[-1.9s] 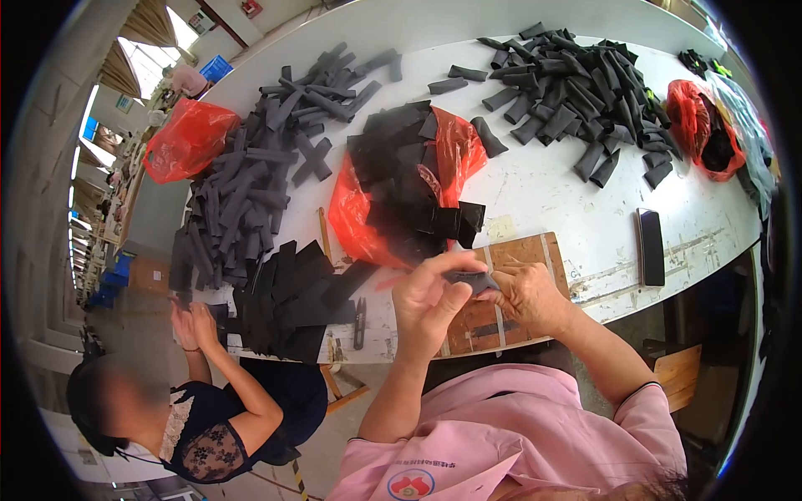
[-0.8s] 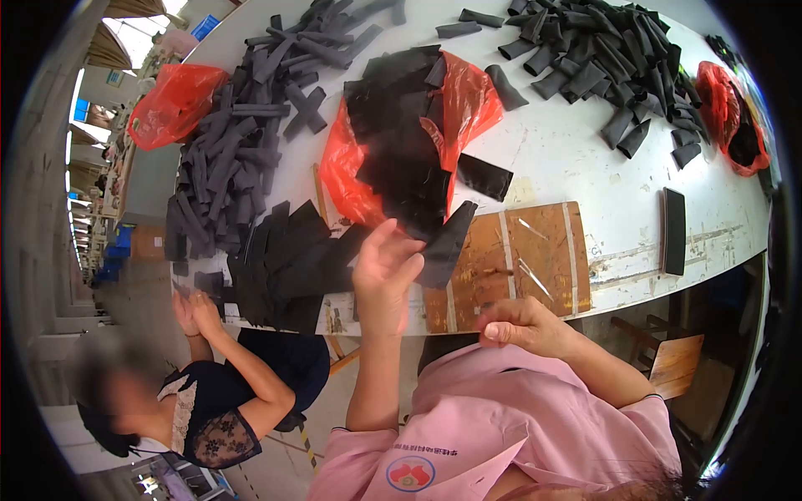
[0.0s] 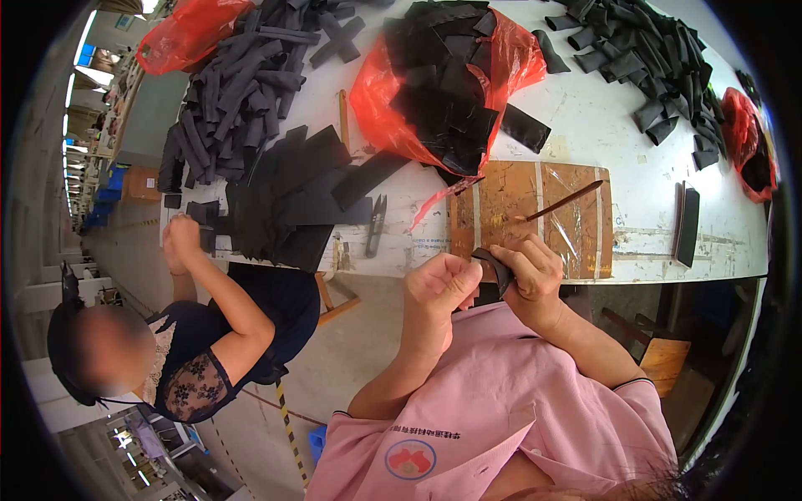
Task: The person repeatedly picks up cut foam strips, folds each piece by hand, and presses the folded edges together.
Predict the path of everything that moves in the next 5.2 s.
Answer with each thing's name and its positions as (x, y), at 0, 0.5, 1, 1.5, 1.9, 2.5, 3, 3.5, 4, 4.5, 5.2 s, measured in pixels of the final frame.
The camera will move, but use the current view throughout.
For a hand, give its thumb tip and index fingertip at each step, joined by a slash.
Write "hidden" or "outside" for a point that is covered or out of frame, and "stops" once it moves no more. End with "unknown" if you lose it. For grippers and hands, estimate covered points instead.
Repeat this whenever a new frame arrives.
dark grey foam strip: (494, 272) (492, 279) (497, 273) (477, 254) (496, 258) (532, 289) (550, 200) (541, 198) (560, 209) (556, 191) (526, 188)
left hand: (471, 266)/(475, 275) (477, 269)/(474, 265) (496, 267)/(492, 273) (488, 271)/(487, 264) (505, 272)/(497, 246) (541, 297)/(547, 243) (600, 193)/(602, 154) (559, 176)/(578, 144) (579, 197)/(587, 176) (614, 210)/(610, 186) (519, 161)/(538, 147)
right hand: (507, 271)/(497, 249) (491, 281)/(494, 273) (501, 274)/(508, 265) (505, 277)/(504, 263) (522, 273)/(524, 276) (560, 253)/(551, 264) (635, 168)/(624, 201) (587, 161)/(581, 188) (598, 197)/(577, 182) (563, 224)/(578, 204) (551, 223)/(570, 210)

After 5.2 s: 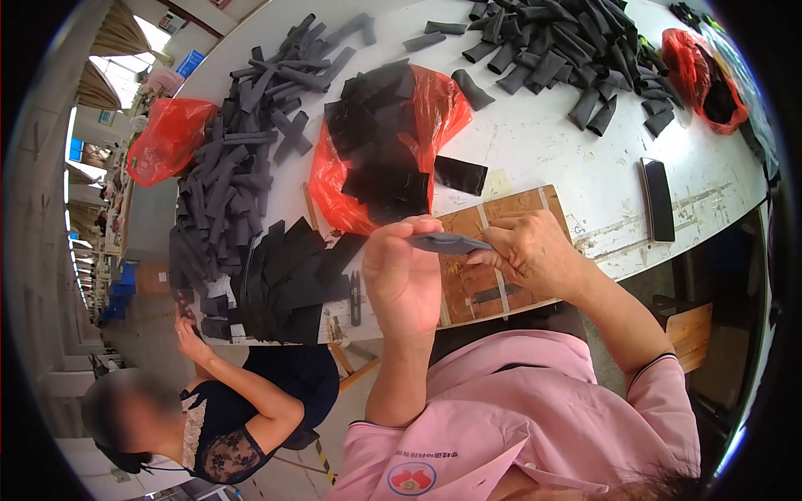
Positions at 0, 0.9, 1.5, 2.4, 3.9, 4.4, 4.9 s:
dark grey foam strip: (450, 243) (493, 243) (438, 73) stops
dark grey foam strip: (460, 175) (460, 175) (450, 174) (526, 289) (468, 278) (482, 292) (457, 247)
left hand: (388, 248)/(404, 229) (490, 250)/(486, 222) (444, 262)/(450, 259) (503, 284)/(506, 281) (468, 299)/(450, 269) (475, 291)/(474, 280) (431, 237)/(443, 215)
right hand: (469, 272)/(492, 252) (475, 271)/(491, 256) (446, 171)/(456, 155) (538, 298)/(520, 268) (484, 278)/(485, 290) (490, 279)/(494, 282) (474, 216)/(490, 239)

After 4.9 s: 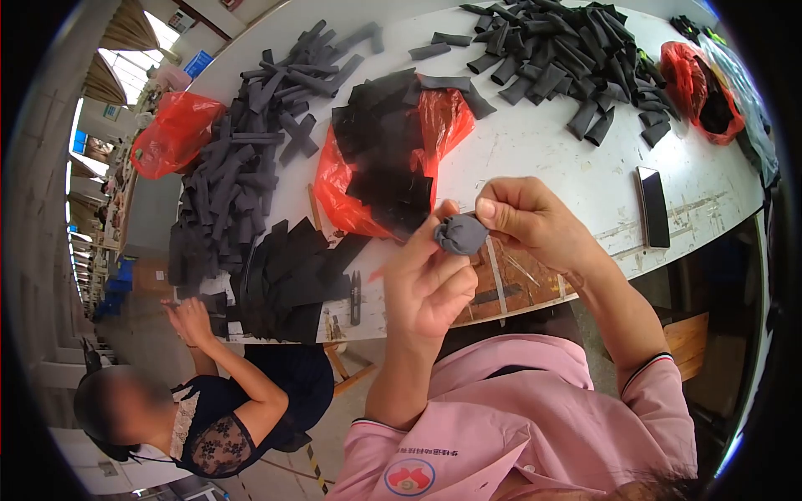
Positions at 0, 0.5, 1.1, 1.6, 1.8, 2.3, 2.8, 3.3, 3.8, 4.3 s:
dark grey foam strip: (460, 234) (477, 252) (466, 239) (486, 236) (489, 240) (490, 242) (460, 244) (470, 246) (470, 246) (461, 243)
left hand: (435, 226)/(447, 206) (463, 255)/(460, 237) (455, 249)/(455, 229) (501, 240)/(496, 226) (501, 244)/(498, 233) (490, 238)/(493, 224) (434, 238)/(445, 222) (464, 238)/(458, 221) (449, 237)/(452, 224) (458, 236)/(455, 220)
right hand: (475, 208)/(490, 232) (472, 225)/(481, 243) (480, 262)/(485, 238) (476, 258)/(481, 250) (481, 258)/(481, 252) (476, 256)/(483, 248) (468, 259)/(490, 248) (467, 266)/(483, 248) (475, 266)/(496, 251) (468, 261)/(489, 250)

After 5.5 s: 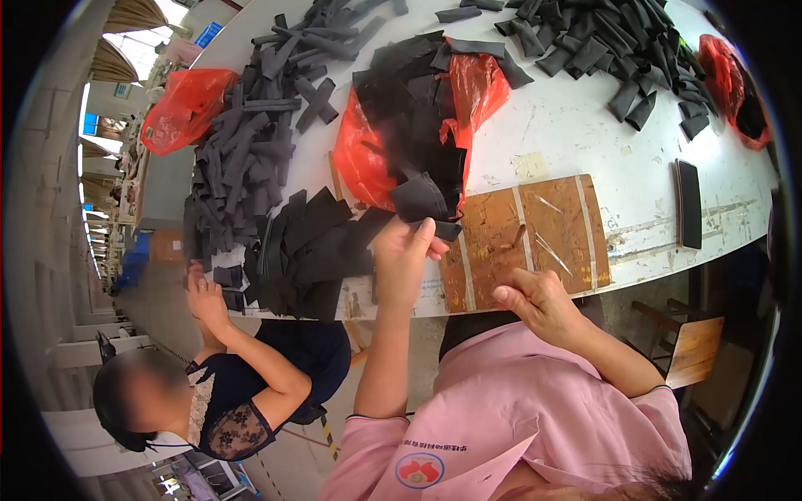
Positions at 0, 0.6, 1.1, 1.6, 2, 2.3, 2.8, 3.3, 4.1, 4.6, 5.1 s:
dark grey foam strip: (420, 200) (483, 283) (528, 275) (520, 297) (494, 260) (508, 278) (528, 277) (523, 287) (483, 215) (520, 232) (545, 222)
left hand: (431, 218)/(436, 224) (484, 299)/(489, 298) (506, 288)/(505, 289) (520, 285)/(517, 285) (507, 278)/(494, 257) (501, 273)/(497, 258) (526, 298)/(520, 260) (516, 284)/(501, 255) (454, 199)/(470, 185) (511, 235)/(512, 211) (561, 239)/(556, 223)
right hand: (498, 291)/(504, 296) (483, 292)/(480, 276) (527, 284)/(538, 276) (527, 318)/(527, 285) (529, 270)/(528, 260) (524, 276)/(525, 279) (548, 265)/(545, 275) (535, 276)/(536, 281) (507, 206)/(519, 225) (537, 237)/(538, 219) (529, 252)/(538, 239)

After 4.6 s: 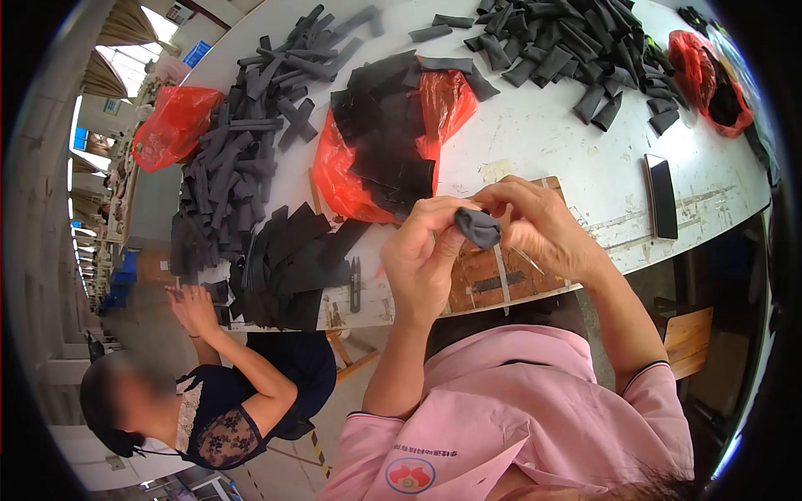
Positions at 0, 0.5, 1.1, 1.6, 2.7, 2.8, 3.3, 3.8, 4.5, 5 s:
dark grey foam strip: (477, 228) (504, 220) (493, 228) (456, 230) (516, 75) stops
dark grey foam strip: hidden hidden hidden hidden (415, 233) (415, 232) (397, 267) (444, 274) (474, 281) (465, 281)
left hand: (461, 224)/(463, 205) (512, 228)/(507, 214) (509, 220)/(501, 213) (410, 227)/(424, 208) (400, 233)/(397, 240) (407, 225)/(402, 235) (395, 279)/(393, 270) (451, 300)/(451, 302) (464, 290)/(459, 288) (457, 292)/(457, 290)
right hand: (487, 225)/(492, 213) (486, 244)/(496, 233) (485, 246)/(492, 235) (481, 247)/(504, 236) (547, 148)/(535, 168) (538, 192)/(527, 210) (432, 282)/(434, 281) (454, 279)/(464, 281) (472, 301)/(487, 292) (465, 314)/(472, 289)

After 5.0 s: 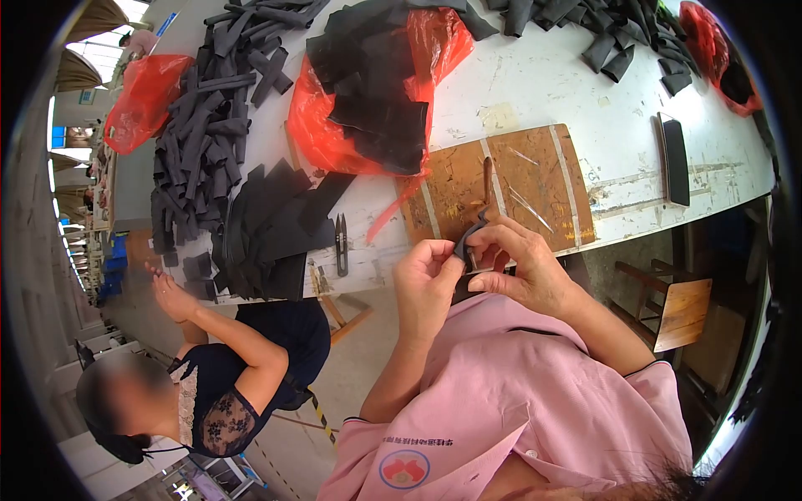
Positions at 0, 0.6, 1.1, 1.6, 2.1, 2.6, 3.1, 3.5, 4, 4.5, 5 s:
dark grey foam strip: (469, 242) (456, 239) (487, 293) (488, 215) (444, 159) (484, 171) (524, 171) (500, 177) (476, 180) hidden hidden
left hand: (458, 254)/(458, 251) (467, 266)/(457, 243) (476, 300)/(481, 251) (439, 219)/(448, 140) (408, 151)/(420, 139) (473, 179)/(472, 156) (541, 191)/(528, 175) (475, 171)/(479, 144) (476, 163)/(477, 156) (337, 192)/(329, 188) (395, 158)/(374, 162)
right hand: (470, 282)/(477, 252) (479, 256)/(478, 247) (489, 254)/(489, 259) (506, 158)/(520, 173) (473, 140)/(498, 173) (496, 156)/(502, 154) (503, 203)/(517, 187) (490, 206)/(511, 190) (481, 208)/(513, 196) (567, 37)/(549, 58) (548, 195)/(538, 208)

